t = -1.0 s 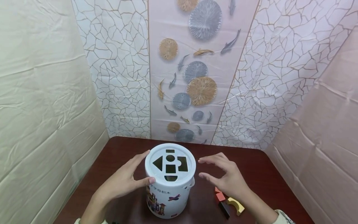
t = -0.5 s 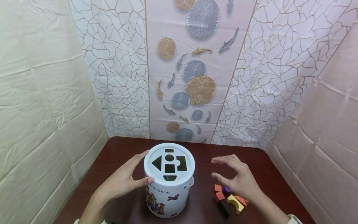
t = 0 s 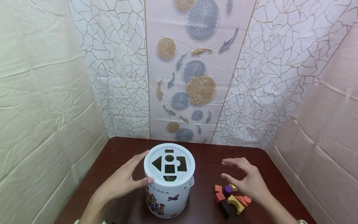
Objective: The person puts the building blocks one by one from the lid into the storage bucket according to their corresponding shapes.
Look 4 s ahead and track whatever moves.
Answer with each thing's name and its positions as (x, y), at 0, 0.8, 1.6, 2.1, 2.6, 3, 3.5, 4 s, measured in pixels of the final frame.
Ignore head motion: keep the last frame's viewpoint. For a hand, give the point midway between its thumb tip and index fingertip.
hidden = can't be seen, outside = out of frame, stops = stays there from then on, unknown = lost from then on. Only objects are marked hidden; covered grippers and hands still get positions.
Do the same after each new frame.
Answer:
purple cylinder block: (228, 190) (228, 190) (228, 190) (228, 190) (228, 190) (227, 188) (233, 180) (227, 170)
right hand: (225, 168) (240, 173) (249, 183) (236, 184) (229, 184) (229, 186) (233, 175) (228, 166)

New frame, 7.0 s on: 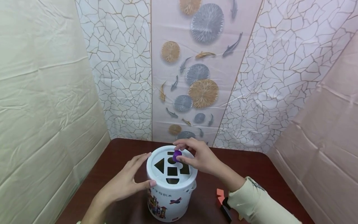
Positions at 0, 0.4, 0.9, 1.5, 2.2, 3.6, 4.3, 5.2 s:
right hand: (179, 151) (176, 152) (178, 152) (200, 158) (217, 165) (234, 174) (237, 178) (238, 185)

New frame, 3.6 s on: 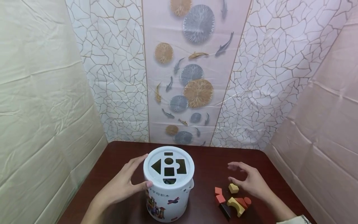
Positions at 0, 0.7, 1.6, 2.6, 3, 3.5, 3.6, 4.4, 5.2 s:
yellow cube block: (233, 188) (233, 188) (233, 188) (237, 177) (234, 172) (229, 168) (227, 167) (214, 159) (190, 156)
right hand: (231, 171) (233, 176) (235, 183) (238, 173) (236, 169) (231, 165) (230, 164) (217, 157) (194, 154)

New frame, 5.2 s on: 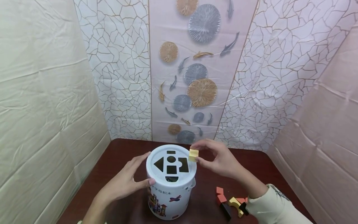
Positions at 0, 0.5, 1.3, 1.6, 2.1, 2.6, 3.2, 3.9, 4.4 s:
yellow cube block: (194, 155) (181, 160) (173, 164) (171, 165) hidden hidden hidden hidden hidden
right hand: (197, 153) (185, 156) (177, 161) (175, 163) (176, 162) (204, 158) (237, 164) (248, 178) (253, 188)

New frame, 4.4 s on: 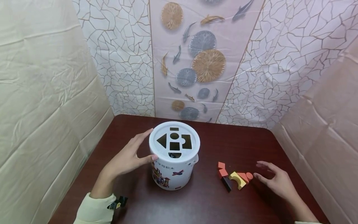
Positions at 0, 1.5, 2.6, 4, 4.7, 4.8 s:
orange cylinder block: (249, 177) (251, 178) (248, 163) (220, 148) (204, 143) (201, 143)
right hand: (257, 167) (251, 176) (251, 161) (224, 147) (208, 142) (204, 141)

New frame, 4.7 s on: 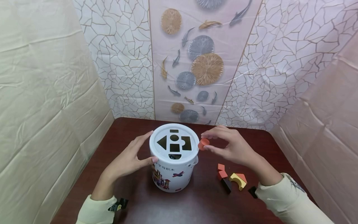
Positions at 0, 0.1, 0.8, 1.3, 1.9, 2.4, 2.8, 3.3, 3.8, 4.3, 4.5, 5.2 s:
orange cylinder block: (204, 144) (200, 143) (188, 140) (183, 138) (176, 134) (175, 135) hidden hidden hidden hidden hidden hidden
right hand: (207, 143) (203, 142) (192, 139) (186, 137) (180, 132) (179, 134) (184, 134) (204, 134) (216, 140) (228, 150) (233, 155) (242, 163)

